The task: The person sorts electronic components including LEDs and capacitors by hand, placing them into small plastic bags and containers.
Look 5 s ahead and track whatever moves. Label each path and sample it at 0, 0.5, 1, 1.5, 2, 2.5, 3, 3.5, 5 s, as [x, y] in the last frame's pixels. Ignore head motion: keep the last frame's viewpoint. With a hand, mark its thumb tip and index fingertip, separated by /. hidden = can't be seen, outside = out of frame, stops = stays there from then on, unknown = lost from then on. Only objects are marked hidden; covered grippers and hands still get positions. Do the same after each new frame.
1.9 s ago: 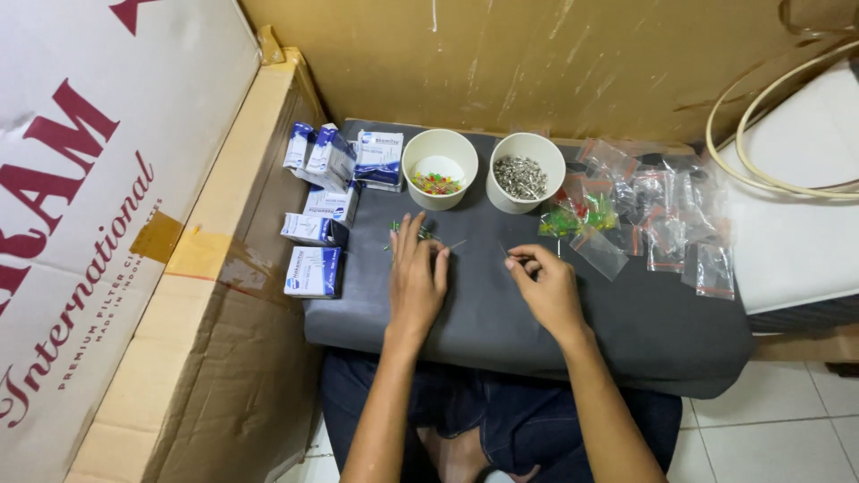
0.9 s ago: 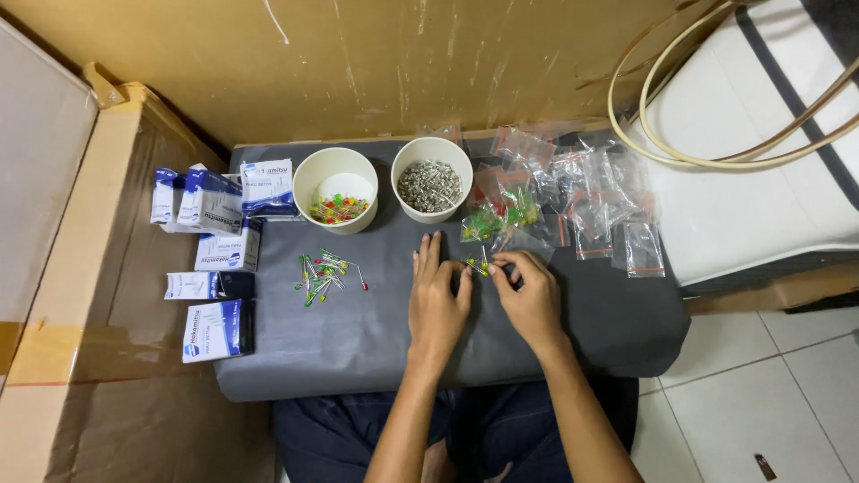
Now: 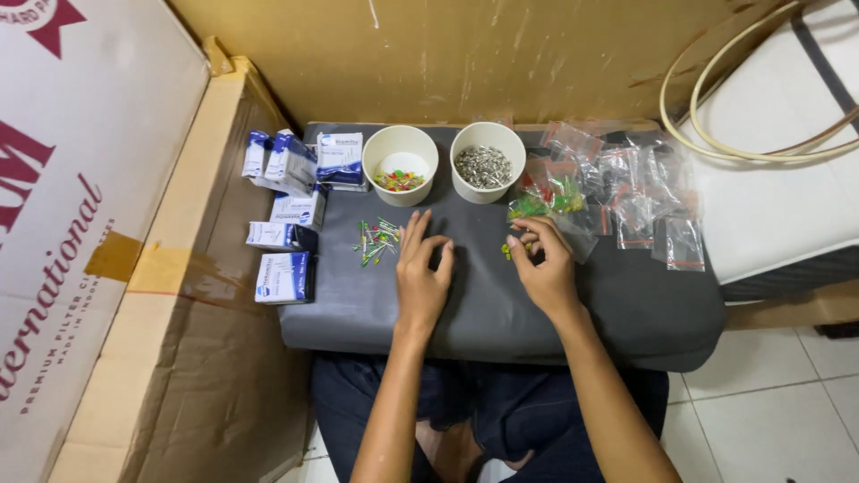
yellow LED: hidden hidden hidden hidden hidden [391, 229] [393, 233] [390, 236] [552, 248]
left hand: [449, 246]/[449, 242] [399, 249]/[391, 239] [394, 246]/[390, 238] [389, 241]/[386, 237] [372, 243]/[370, 243] [369, 245]/[366, 246] [368, 249]/[366, 249] [367, 250]/[367, 251] [513, 247]/[508, 245]
right hand: [513, 237]/[514, 223] [417, 236]/[404, 232] [407, 234]/[399, 229] [403, 232]/[400, 230] [394, 236]/[392, 230] [399, 230]/[395, 228] [405, 233]/[396, 230] [398, 238]/[391, 234] [551, 253]/[550, 246]

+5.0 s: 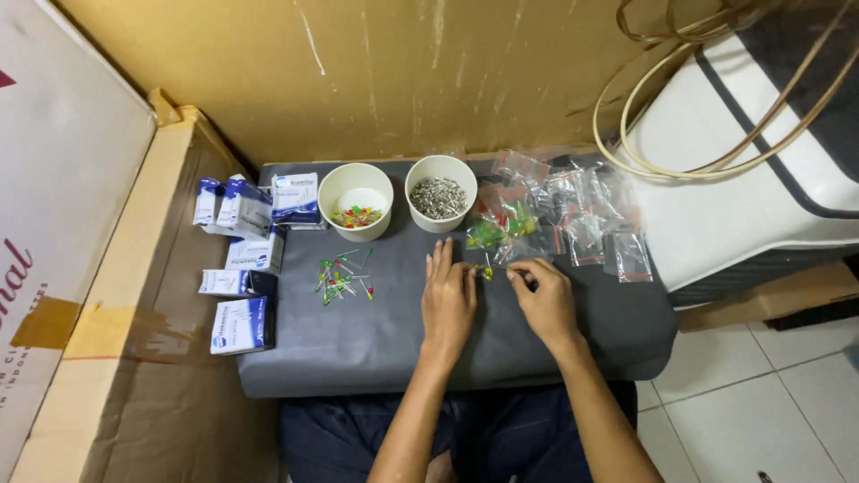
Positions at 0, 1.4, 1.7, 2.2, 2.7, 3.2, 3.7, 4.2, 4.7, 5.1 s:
yellow LED: hidden hidden hidden hidden hidden hidden hidden hidden [350, 264] [366, 256]
left hand: [473, 272]/[469, 271] [342, 289]/[339, 282] [338, 284]/[335, 274] [332, 278]/[330, 267] [338, 283]/[332, 269] [331, 281]/[329, 268] [333, 280]/[333, 274] [335, 274]/[333, 274] stops
right hand: [511, 275]/[509, 268] [367, 289]/[361, 285] [360, 274]/[354, 273] [364, 273]/[353, 274] [359, 280]/[356, 274] [363, 275]/[361, 273] [358, 276]/[357, 274] [362, 270]/[358, 269] [357, 263]/[356, 265] [373, 254]/[369, 252]

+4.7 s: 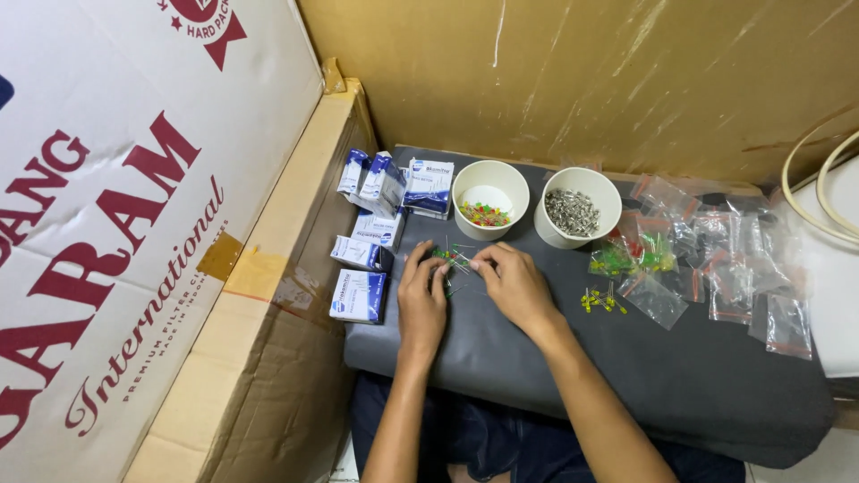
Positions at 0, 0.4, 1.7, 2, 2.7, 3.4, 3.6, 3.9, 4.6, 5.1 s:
yellow LED: [467, 263] [488, 260] [629, 309] [618, 304] hidden hidden hidden hidden hidden hidden
left hand: [445, 267]/[445, 264] [449, 267]/[448, 265] [601, 302]/[600, 298] [590, 300]/[590, 296] [471, 292]/[469, 288] [444, 296]/[434, 291] [444, 294]/[435, 289] [442, 292]/[435, 289] [438, 284]/[433, 281] [434, 279]/[432, 277]
right hand: [475, 264]/[473, 265] [496, 260]/[492, 256] [633, 301]/[634, 296] [634, 303]/[634, 296] [515, 287]/[510, 276] [455, 263]/[442, 255] [454, 264]/[442, 257] [454, 264]/[443, 260] [454, 260]/[445, 253] [459, 265]/[452, 258]

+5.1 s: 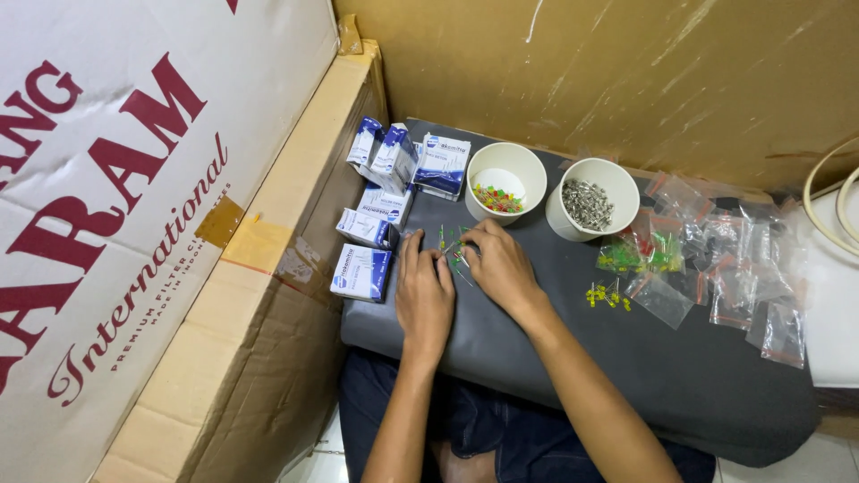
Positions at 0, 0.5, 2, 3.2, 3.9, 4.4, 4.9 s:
yellow LED: hidden [460, 241] [476, 243] [575, 272] [637, 301] [605, 294] hidden
yellow LED: hidden hidden [444, 255] [535, 266] [620, 297] [597, 295] hidden
left hand: [442, 263]/[440, 261] [438, 261]/[436, 259] [441, 258]/[438, 258] [529, 275]/[526, 270] [611, 300]/[611, 294] [569, 281]/[565, 273] [465, 264]/[460, 255]
right hand: [468, 250]/[461, 243] [466, 247]/[462, 240] [487, 245]/[482, 236] [584, 275]/[582, 268] [640, 299]/[644, 293] [616, 290]/[615, 280] [503, 270]/[497, 258]

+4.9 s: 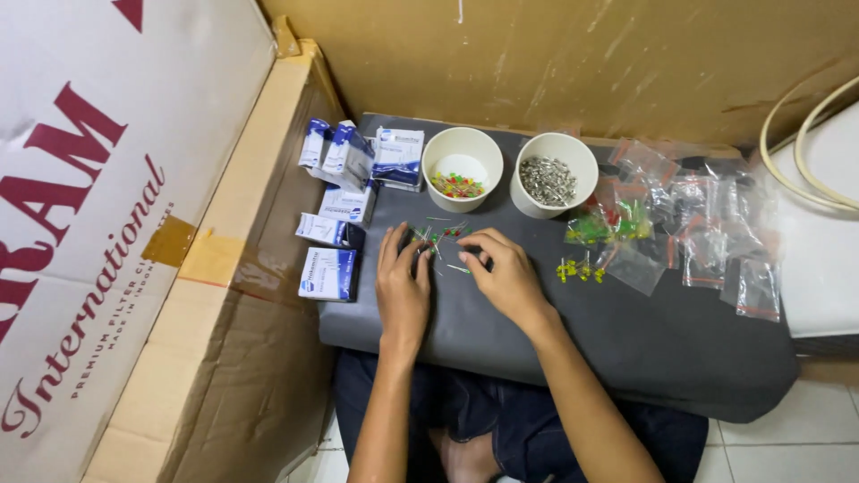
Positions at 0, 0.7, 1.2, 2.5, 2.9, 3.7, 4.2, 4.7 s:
small clear zip bag: [632, 267] [632, 267] [632, 267] [632, 267] [626, 260] [590, 258] [589, 273] [587, 270]
left hand: [429, 253]/[424, 244] [412, 245]/[408, 237] [409, 242]/[408, 240] [583, 275]/[578, 270] [618, 275]/[611, 260] [581, 257]/[582, 256] [590, 270]/[597, 269] [589, 272]/[584, 278]
right hand: [467, 255]/[460, 243] [445, 237]/[431, 231] [442, 242]/[430, 236] [650, 283]/[649, 272] [631, 281]/[644, 254] [621, 271]/[613, 258] [601, 277]/[602, 274] [601, 269]/[603, 269]

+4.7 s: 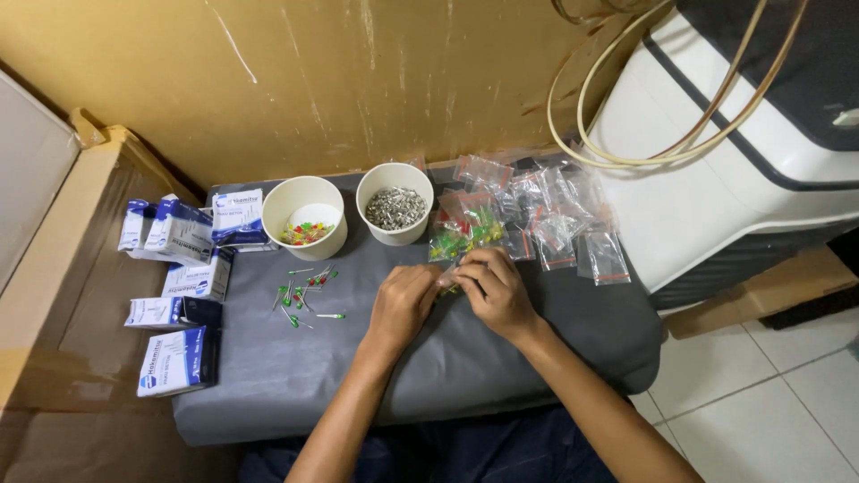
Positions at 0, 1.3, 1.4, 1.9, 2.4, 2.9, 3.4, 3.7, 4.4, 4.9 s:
small clear zip bag: [447, 278] [436, 270] [443, 266] [438, 264] [439, 270] [445, 271] [442, 269] [431, 258] [432, 251] [434, 257]
yellow LED: hidden hidden hidden hidden hidden hidden hidden [454, 277] [458, 255] [460, 242]
left hand: [445, 278]/[442, 286] [435, 272]/[439, 258] [433, 273]/[433, 257] [436, 274]/[431, 249] [436, 276]/[432, 254] [444, 272]/[434, 253] [449, 278]/[443, 257] [437, 272]/[429, 248] [436, 262]/[430, 237] [440, 270]/[436, 247]
right hand: [456, 273]/[457, 272] [467, 276]/[439, 271] [478, 264]/[457, 254] [469, 263]/[452, 260] [469, 268]/[453, 266] [463, 269]/[453, 267] [464, 288]/[456, 268] [462, 279]/[460, 276] [462, 249]/[463, 236] [466, 240]/[469, 231]

